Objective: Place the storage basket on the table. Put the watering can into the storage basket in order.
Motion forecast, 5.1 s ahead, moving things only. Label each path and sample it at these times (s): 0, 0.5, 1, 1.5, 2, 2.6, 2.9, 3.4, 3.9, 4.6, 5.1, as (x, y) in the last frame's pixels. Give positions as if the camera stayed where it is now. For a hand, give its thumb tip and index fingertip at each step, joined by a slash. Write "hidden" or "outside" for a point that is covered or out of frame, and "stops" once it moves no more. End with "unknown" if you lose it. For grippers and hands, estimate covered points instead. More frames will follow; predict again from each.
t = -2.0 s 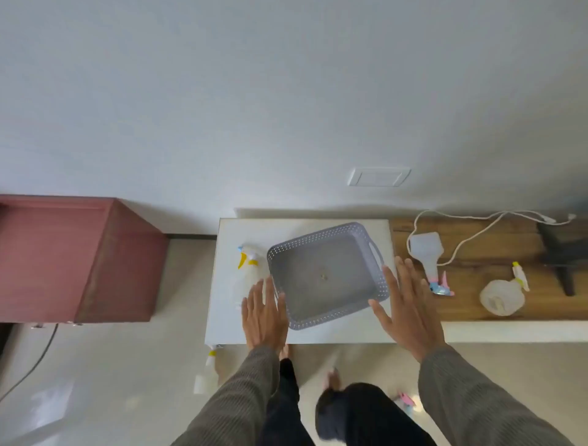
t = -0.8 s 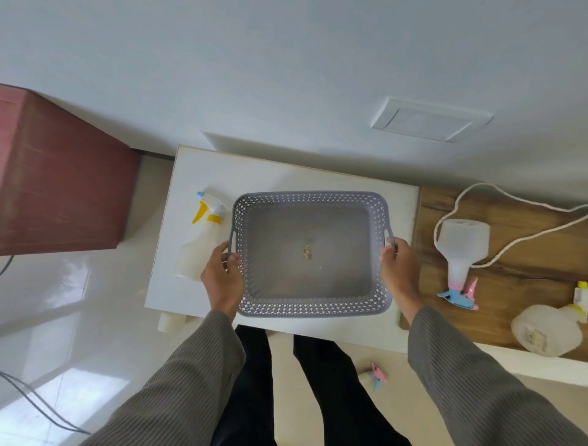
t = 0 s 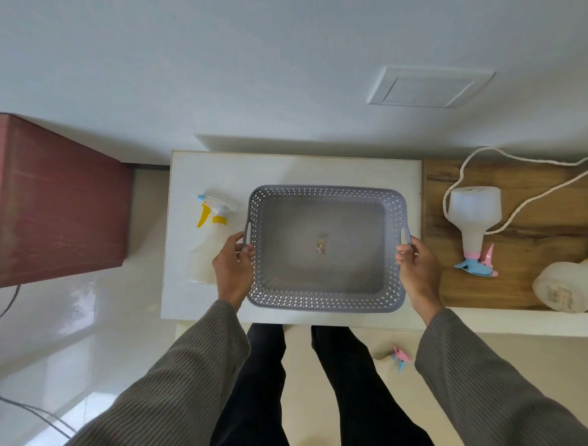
spray bottle with yellow trigger and blue nozzle: (210, 246) (210, 246) (194, 234) (197, 220) (272, 220) (277, 214) stops
spray bottle with blue head and pink trigger: (474, 221) (474, 221) (474, 221) (474, 221) (474, 221) (474, 221) (474, 221) (474, 221) (471, 219) (425, 213) (332, 220)
left hand: (243, 248)/(245, 232) (225, 274)/(208, 252) (208, 260)/(174, 248) (197, 242)/(176, 222) (271, 248)/(258, 206) (276, 229)/(271, 201) (277, 240)/(257, 210) (423, 268)/(432, 249) (458, 226)/(506, 206) (421, 245)/(393, 200) (330, 242)/(317, 205)
right hand: (407, 245)/(397, 247) (374, 257)/(383, 237) (245, 280)/(261, 244) (224, 218)/(243, 199) (257, 218)/(272, 206) (269, 221)/(280, 206) (281, 232)/(303, 205) (440, 277)/(474, 263) (463, 288)/(504, 276) (462, 237)/(480, 222) (335, 225)/(345, 210)

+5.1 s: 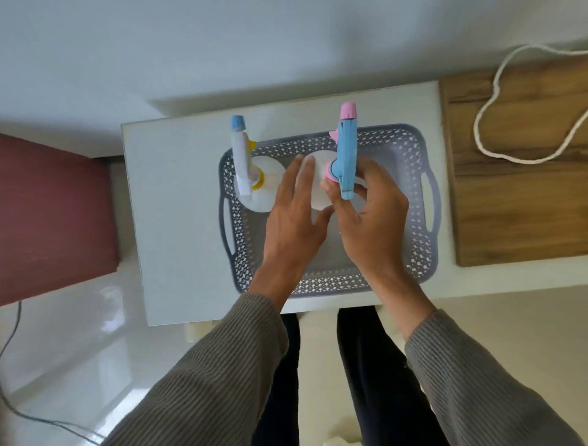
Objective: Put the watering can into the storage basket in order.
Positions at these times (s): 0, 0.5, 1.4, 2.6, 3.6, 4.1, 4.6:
spray bottle with white head and yellow nozzle: outside outside outside outside (397, 171) (390, 163) (374, 172)
left hand: (330, 204)/(305, 156) (324, 196)/(311, 153) outside outside/(566, 172) (392, 196)/(387, 155) (387, 189)/(382, 146) (394, 259)/(382, 216)
right hand: (330, 175)/(342, 154) (320, 172)/(334, 149) outside outside (395, 180)/(421, 158) (389, 171)/(413, 151) (424, 249)/(450, 231)

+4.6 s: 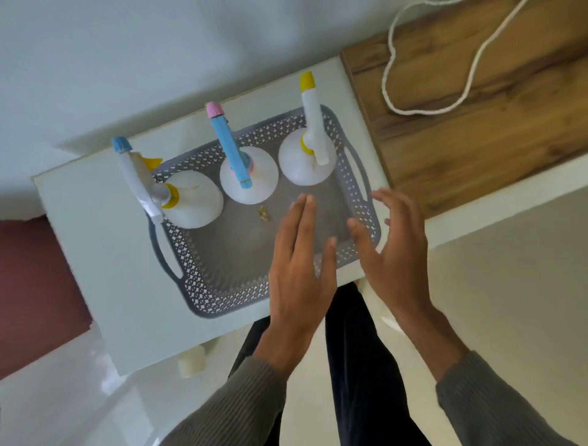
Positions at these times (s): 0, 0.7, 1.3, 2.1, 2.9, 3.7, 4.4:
spray bottle with pink head and blue trigger: (404, 307) (404, 307) (403, 307) (380, 365) (195, 309) (208, 273) (210, 274)
left hand: (328, 237)/(305, 198) (419, 384)/(415, 340) (388, 335)/(386, 311) (380, 383)/(364, 343) (214, 327)/(175, 297) (218, 291)/(190, 273) (138, 428)/(118, 416)
right hand: (355, 219)/(374, 194) (409, 358)/(446, 348) (392, 307)/(412, 305) (378, 369)/(383, 334) (172, 344)/(178, 308) (194, 299)/(197, 267) (156, 444)/(147, 390)

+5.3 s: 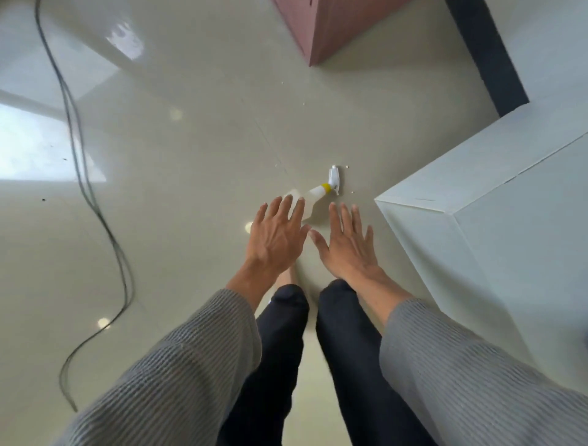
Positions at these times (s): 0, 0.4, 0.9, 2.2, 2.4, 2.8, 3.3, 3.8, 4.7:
spray bottle with all-white head and yellow collar: (305, 200) (302, 192) (306, 205) outside outside outside outside stops
spray bottle with green collar and trigger: hidden (260, 423) (260, 423) (260, 423) (260, 423) (260, 423) (260, 423) (260, 423) (248, 418)
left hand: (307, 223)/(298, 196) (312, 214)/(300, 185) (316, 224)/(297, 198) outside outside outside outside outside (281, 419)/(295, 412)
right hand: (313, 228)/(336, 202) (318, 211)/(334, 197) (332, 209)/(338, 207) outside outside outside outside outside (260, 405)/(240, 421)

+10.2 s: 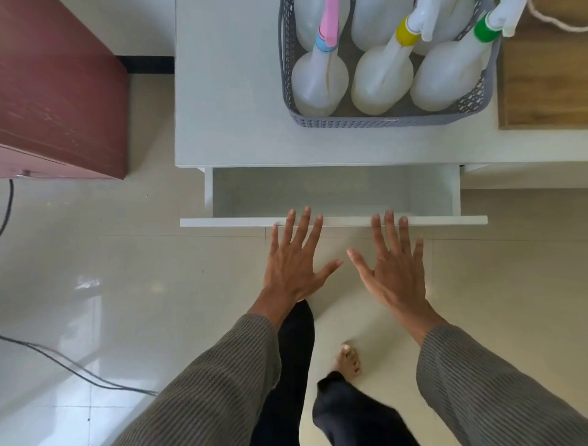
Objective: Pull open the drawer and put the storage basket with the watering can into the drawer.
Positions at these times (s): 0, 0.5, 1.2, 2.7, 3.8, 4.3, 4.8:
gray perforated storage basket: (388, 51) (388, 51) (388, 51) (383, 47) (380, 56) (357, 188) (339, 249)
spray bottle with yellow trigger and blue nozzle: (311, 20) (311, 20) (311, 20) (311, 20) outside (283, 133) (280, 212)
spray bottle with blue head and pink trigger: (379, 20) (379, 20) (379, 20) (379, 20) outside (361, 131) (339, 209)
spray bottle with white head and yellow nozzle: (448, 20) (448, 20) (448, 20) (448, 20) outside (439, 133) (398, 212)
spray bottle with pink head and blue trigger: (321, 72) (321, 72) (321, 72) (321, 72) (296, 92) (279, 228) (276, 282)
spray bottle with all-white head and yellow collar: (387, 70) (387, 70) (387, 70) (387, 70) (388, 73) (363, 214) (340, 275)
spray bottle with green collar and trigger: (453, 68) (453, 68) (453, 68) (453, 68) (471, 73) (446, 212) (405, 273)
white drawer: (333, 195) (344, 235) (345, 266) (351, 235) stops
left hand: (338, 260)/(318, 217) (347, 319)/(320, 270) (349, 367)/(321, 320) outside/(294, 19) (258, 18)/(268, 15) (233, 159)/(253, 152) (240, 231)/(249, 217)
right hand: (352, 250)/(380, 213) (358, 308)/(383, 270) (360, 368)/(383, 323) (500, 27)/(487, 27) (521, 24)/(506, 20) (496, 162)/(483, 160) (442, 232)/(426, 232)

